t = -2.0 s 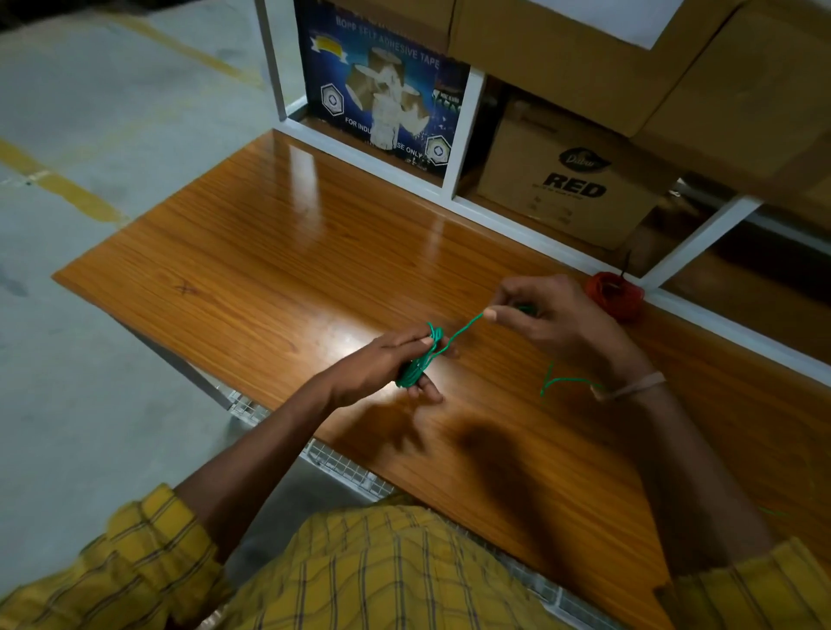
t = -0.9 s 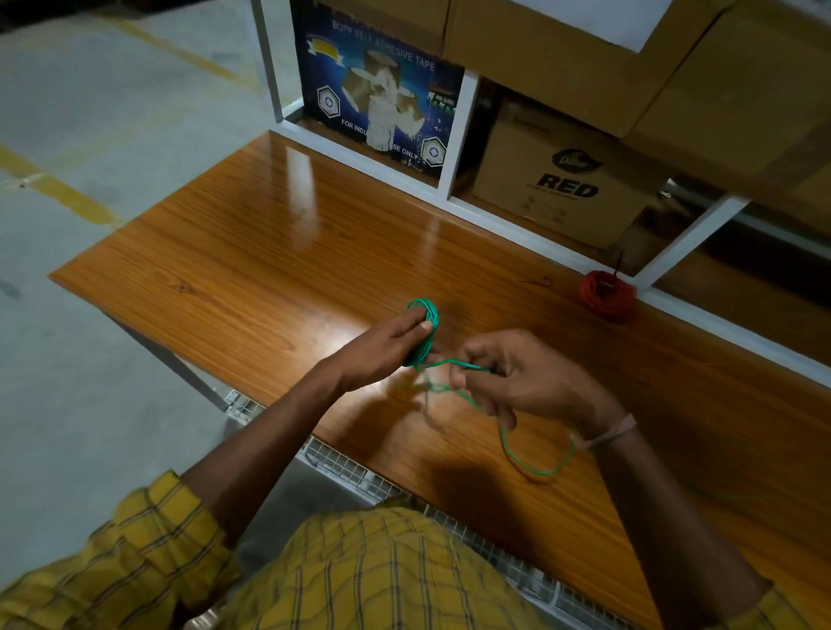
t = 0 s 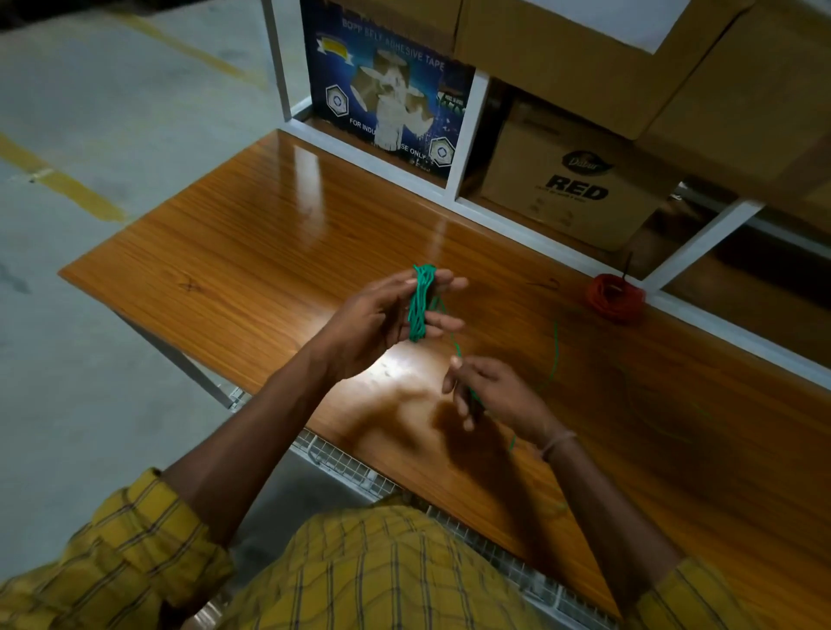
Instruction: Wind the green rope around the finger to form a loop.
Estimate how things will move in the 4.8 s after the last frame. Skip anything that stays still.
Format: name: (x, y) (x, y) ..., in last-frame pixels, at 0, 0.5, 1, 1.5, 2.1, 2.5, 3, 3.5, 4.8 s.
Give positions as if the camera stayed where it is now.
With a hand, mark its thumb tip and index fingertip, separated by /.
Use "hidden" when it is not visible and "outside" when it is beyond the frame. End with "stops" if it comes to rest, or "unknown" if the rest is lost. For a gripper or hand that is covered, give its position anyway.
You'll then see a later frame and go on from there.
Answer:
green rope: (421, 303) (428, 311) (433, 359) (424, 323) (423, 318) (430, 305) (446, 295) (437, 286) (431, 331)
left hand: (416, 284)/(451, 281) (434, 305)/(442, 304) (437, 347)/(462, 355) (419, 311)/(464, 314) (414, 306)/(467, 313) (419, 286)/(469, 288) (440, 269)/(477, 280) (422, 265)/(452, 281) (368, 282)/(382, 302)
right hand: (451, 362)/(447, 391) (459, 390)/(438, 381) (515, 299)/(507, 308) (521, 302)/(499, 327) (515, 328)/(520, 346) (520, 332)/(531, 342) (484, 354)/(507, 348) (496, 360)/(505, 345) (516, 340)/(524, 330)

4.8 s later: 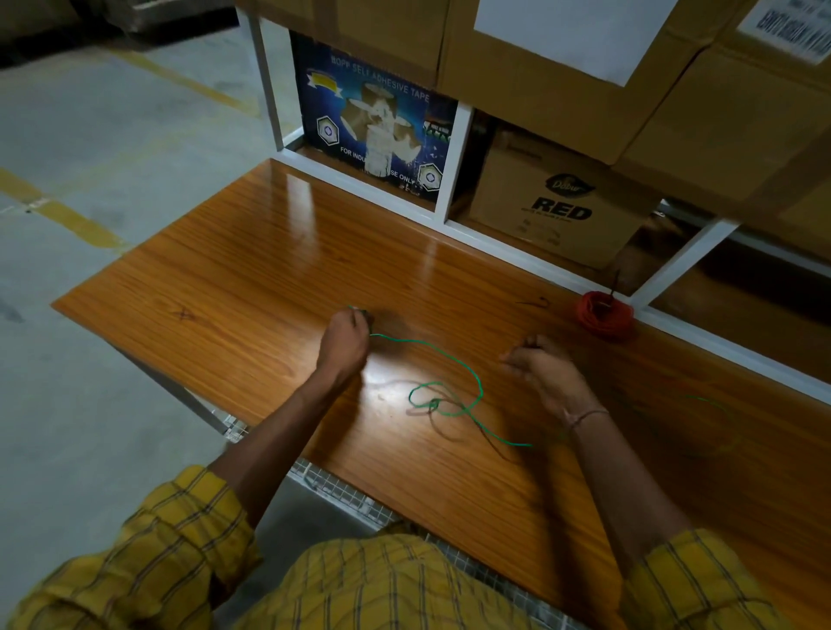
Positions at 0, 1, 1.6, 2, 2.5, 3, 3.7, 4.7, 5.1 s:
green rope: (422, 353) (431, 321) (404, 296) (432, 323) (432, 345) (439, 372) (412, 316) (426, 336) (421, 318)
left hand: (359, 307)/(373, 326) (418, 297)/(445, 314) (416, 295)/(415, 307) (431, 322)/(420, 344) (426, 317)/(423, 351) (433, 346)/(415, 380) (408, 297)/(423, 320) (438, 346)/(423, 377) (414, 305)/(447, 311)
right hand: (507, 360)/(514, 350) (457, 327)/(456, 347) (427, 367)/(432, 373) (489, 312)/(489, 315) (474, 312)/(479, 305) (473, 293)/(471, 292) (464, 330)/(471, 342) (474, 304)/(477, 316) (458, 340)/(465, 359)

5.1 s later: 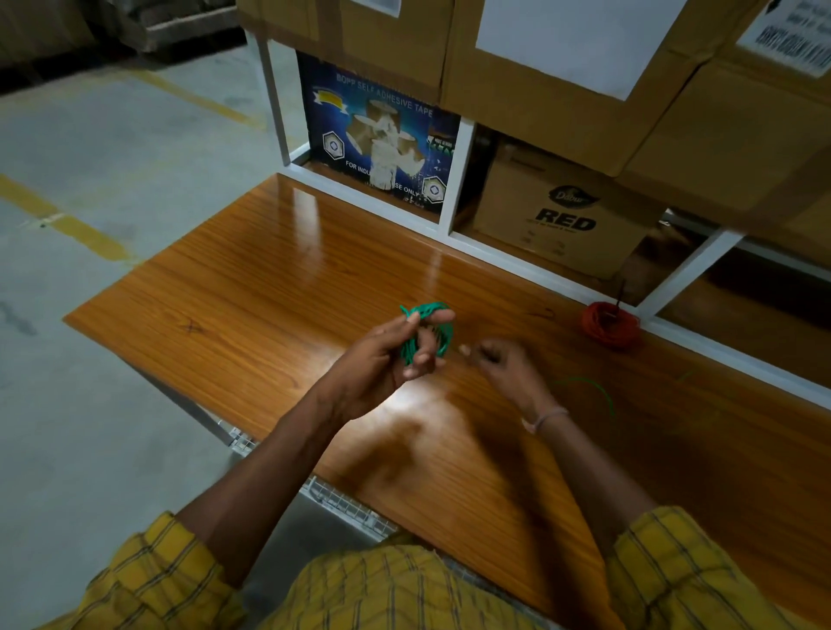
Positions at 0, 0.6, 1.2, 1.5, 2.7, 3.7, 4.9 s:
green rope: (426, 330) (420, 341) (429, 345) (409, 320) (399, 301) (436, 347) (433, 317)
left hand: (419, 318)/(452, 324) (415, 308)/(446, 375) (380, 290)/(468, 340) (349, 276)/(437, 296) (323, 259)/(435, 299) (377, 289)/(469, 350) (450, 314)/(468, 310)
right hand: (463, 352)/(470, 371) (457, 370)/(469, 381) (464, 352)/(461, 363) (424, 407)/(406, 400) (438, 374)/(442, 388) (489, 314)/(484, 324) (442, 341)/(447, 341)

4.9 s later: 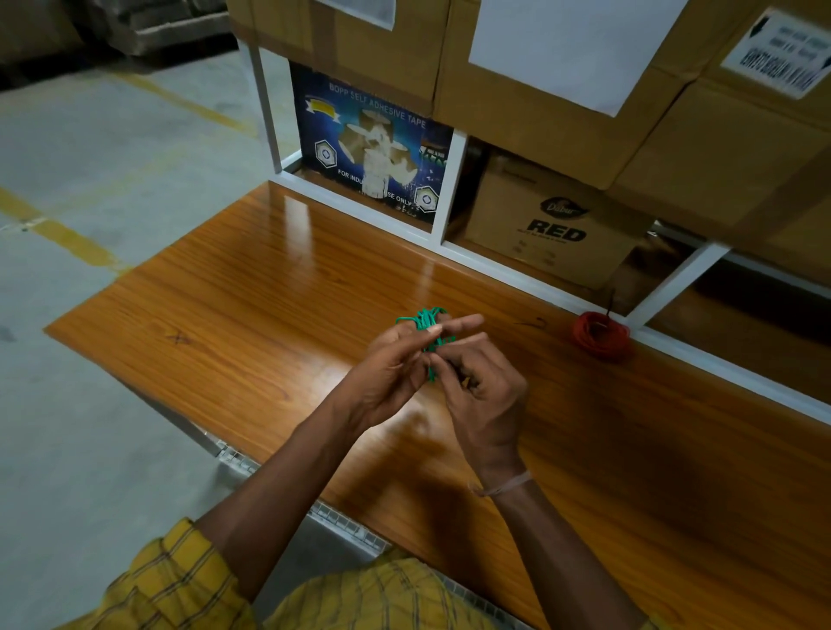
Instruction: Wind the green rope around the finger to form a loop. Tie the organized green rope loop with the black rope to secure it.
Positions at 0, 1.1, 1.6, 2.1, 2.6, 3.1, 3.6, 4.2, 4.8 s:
green rope: (427, 330) (449, 366) (460, 339) (466, 337) (459, 330) (468, 350) (471, 369) (476, 381) (465, 386)
short black tie rope: (532, 322) (532, 322) (532, 322) (532, 322) (524, 321) (517, 304) (487, 352) (479, 358) (484, 352)
left hand: (444, 327)/(462, 323) (450, 306)/(450, 360) (459, 287)/(455, 313) (455, 311)/(453, 318) (448, 303)/(448, 313) (455, 316)/(453, 327) (464, 331)/(461, 343) (472, 339)/(471, 352) (461, 348)/(466, 346)
right hand: (436, 355)/(441, 354) (464, 373)/(475, 335) (468, 333)/(476, 321) (490, 324)/(490, 318) (534, 322)/(530, 319) (521, 315)/(516, 299) (496, 354)/(498, 351) (487, 364)/(491, 363) (486, 361)/(490, 362)

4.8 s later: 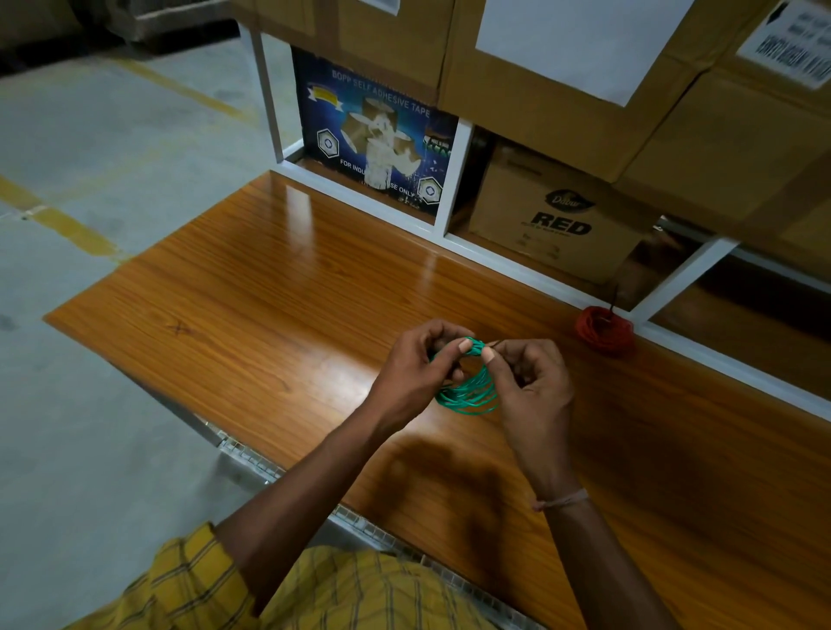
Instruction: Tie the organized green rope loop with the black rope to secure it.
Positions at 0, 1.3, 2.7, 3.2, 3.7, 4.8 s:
green rope: (467, 379) (473, 390) (476, 399) (473, 398) (473, 396) (472, 405)
short black tie rope: (487, 346) (490, 362) (495, 369) (489, 365) (489, 365) (492, 374)
left hand: (463, 341)/(469, 339) (468, 355)/(471, 347) (478, 367)/(483, 361) (471, 362)/(474, 357) (469, 361)/(472, 355) (478, 373)/(485, 367)
right hand: (489, 354)/(493, 355) (501, 369)/(499, 363) (506, 377)/(505, 372) (502, 373)/(499, 371) (503, 373)/(500, 369) (503, 378)/(506, 353)

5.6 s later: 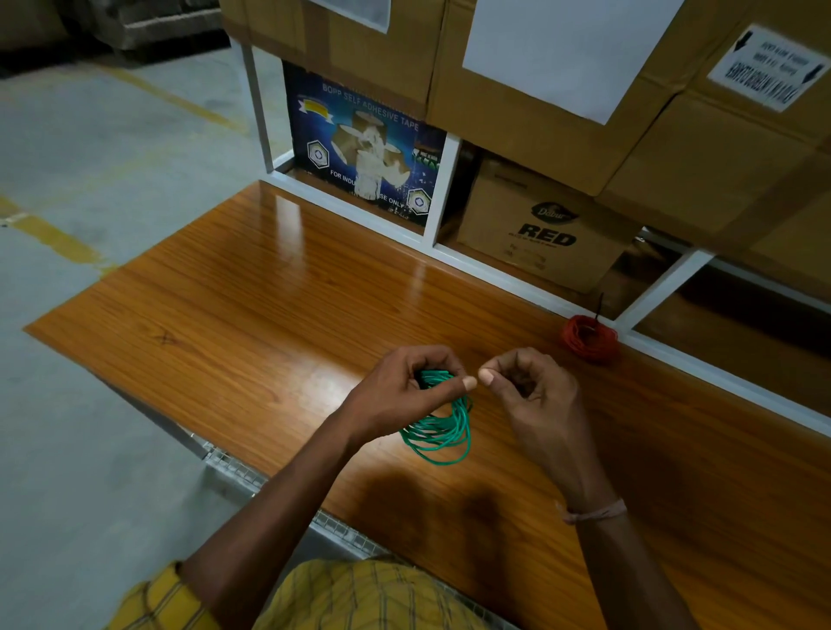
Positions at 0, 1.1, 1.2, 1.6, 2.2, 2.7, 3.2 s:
green rope: (438, 417) (474, 404) (481, 399) (496, 350) (499, 311) (506, 307) (507, 307)
short black tie rope: (473, 378) (502, 371) (507, 366) (499, 338) (491, 307) (486, 287) (484, 288)
red rope coil: (590, 338) (590, 338) (590, 338) (593, 328) (559, 325) (554, 331) (555, 332)
left hand: (467, 378)/(462, 386) (500, 377)/(485, 382) (506, 371)/(493, 377) (488, 324)/(490, 334) (493, 291)/(478, 292) (513, 340)/(509, 303) (512, 353)/(509, 307)
right hand: (485, 374)/(488, 376) (514, 358)/(518, 363) (518, 354)/(520, 359) (562, 340)/(573, 326) (554, 338)/(562, 325) (542, 344)/(547, 317) (538, 345)/(548, 318)

